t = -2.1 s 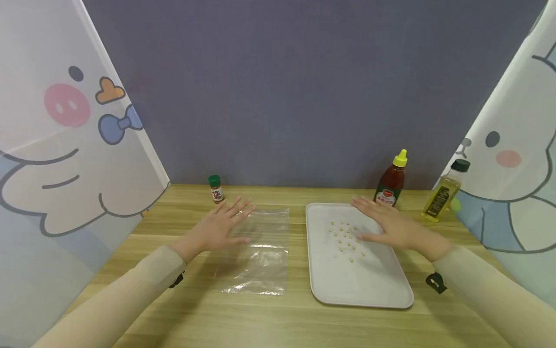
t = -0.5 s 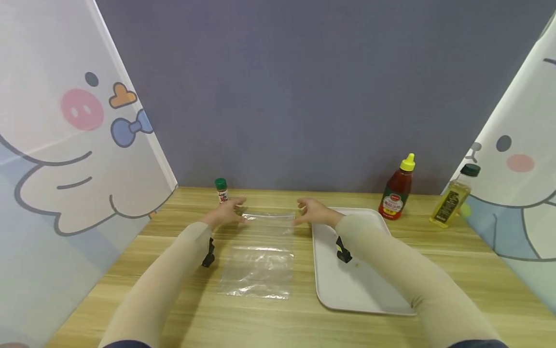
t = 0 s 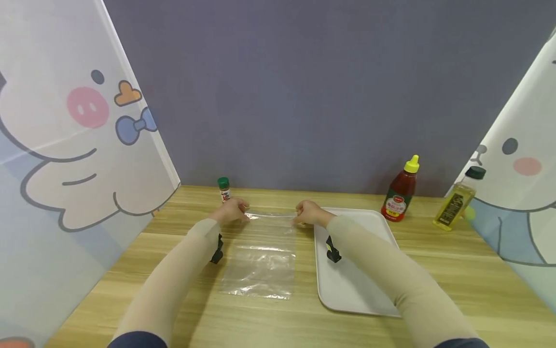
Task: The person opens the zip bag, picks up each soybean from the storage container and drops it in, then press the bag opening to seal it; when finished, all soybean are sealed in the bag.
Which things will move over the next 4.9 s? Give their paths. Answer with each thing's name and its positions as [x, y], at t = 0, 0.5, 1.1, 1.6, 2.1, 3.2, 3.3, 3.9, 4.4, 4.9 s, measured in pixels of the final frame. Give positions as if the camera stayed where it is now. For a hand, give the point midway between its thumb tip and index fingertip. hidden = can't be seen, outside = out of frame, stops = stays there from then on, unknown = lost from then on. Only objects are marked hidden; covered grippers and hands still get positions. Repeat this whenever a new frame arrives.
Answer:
clear plastic zip bag: [263, 255] [267, 258] [272, 244] [274, 243] [273, 249] [274, 255] stops
left hand: [246, 215] [250, 219] [253, 206] [251, 209] [250, 220] [273, 226] [271, 226] [273, 227] stops
right hand: [294, 217] [293, 221] [293, 206] [293, 207] [284, 222] [283, 225] [282, 224] [276, 224] [277, 224] [280, 230]

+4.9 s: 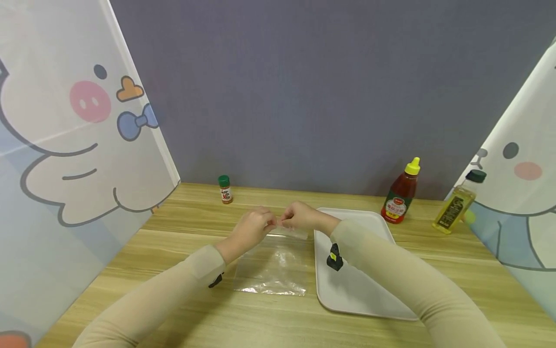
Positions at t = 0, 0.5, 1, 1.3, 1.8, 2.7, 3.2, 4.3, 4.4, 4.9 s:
left hand: [274, 229] [275, 228] [274, 228] [274, 231] [276, 232] [281, 248] [285, 254] [278, 233] [278, 233] [271, 226]
right hand: [280, 229] [278, 228] [277, 230] [279, 231] [279, 223] [285, 212] [288, 211] [295, 219] [296, 220] [302, 224]

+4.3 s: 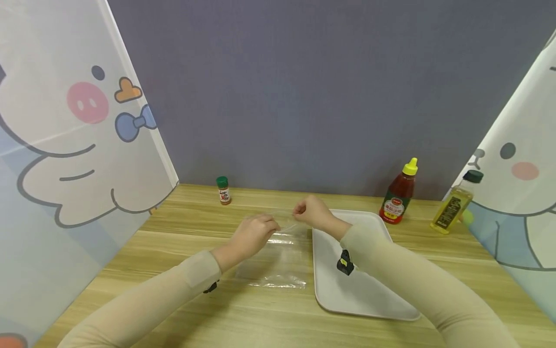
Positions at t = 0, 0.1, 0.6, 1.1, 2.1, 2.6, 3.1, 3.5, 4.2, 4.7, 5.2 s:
small yellow soybean: hidden hidden hidden hidden [360, 238] [360, 238] [361, 237] [355, 222] [292, 218] [283, 220] hidden
left hand: [276, 234] [276, 233] [269, 227] [262, 226] [262, 229] [261, 229] [261, 229] [262, 228] [266, 226] stops
right hand: [293, 220] [294, 220] [300, 225] [297, 229] [355, 227] [365, 240] [364, 239] [356, 224] [292, 219] [281, 223] [294, 214]

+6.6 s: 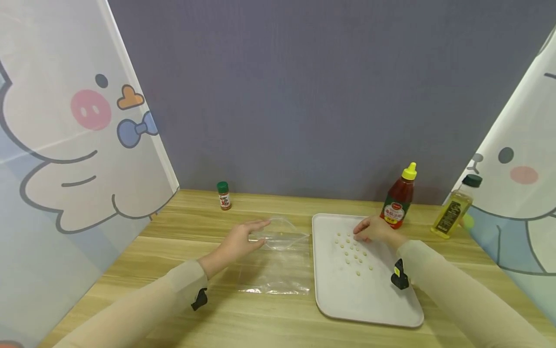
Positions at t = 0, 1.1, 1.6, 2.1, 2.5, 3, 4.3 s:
small yellow soybean: [354, 237] [337, 210] [298, 216] [284, 220] hidden hidden [282, 234]
right hand: [358, 240] [338, 209] [297, 217] [285, 226] [301, 217] [335, 220] [353, 236]

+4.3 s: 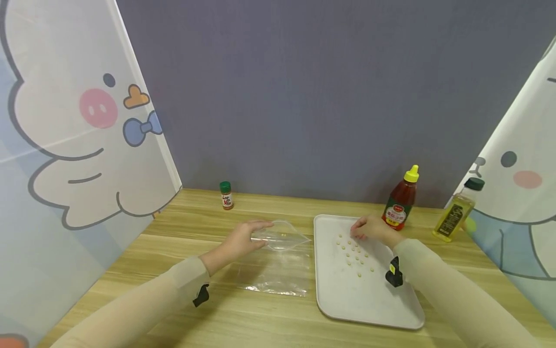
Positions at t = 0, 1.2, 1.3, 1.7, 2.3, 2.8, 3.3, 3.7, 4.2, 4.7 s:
small yellow soybean: [352, 237] [294, 227] [290, 227] hidden hidden hidden hidden hidden hidden hidden
small yellow soybean: [341, 236] [341, 236] [341, 236] [341, 236] [341, 236] [341, 236] [341, 236] [342, 235] [335, 220] [311, 218]
right hand: [355, 237] [295, 229] [291, 231] [290, 226] [324, 222] [342, 233] [341, 241] [343, 238] [336, 220] [311, 221]

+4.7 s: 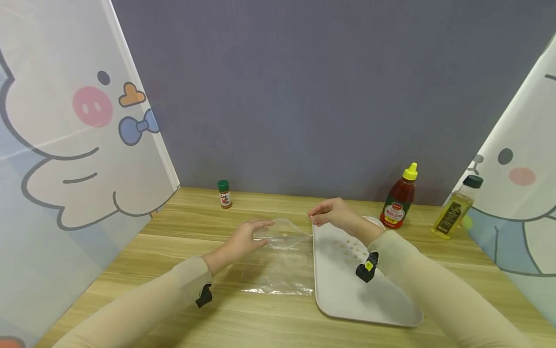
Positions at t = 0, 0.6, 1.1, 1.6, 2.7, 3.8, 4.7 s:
small yellow soybean: [310, 217] [288, 226] hidden hidden hidden hidden hidden
small yellow soybean: hidden hidden hidden hidden [348, 241] [308, 218] [285, 226]
right hand: [310, 220] [287, 229] [307, 219] [337, 227] [350, 243] [309, 221] [284, 230]

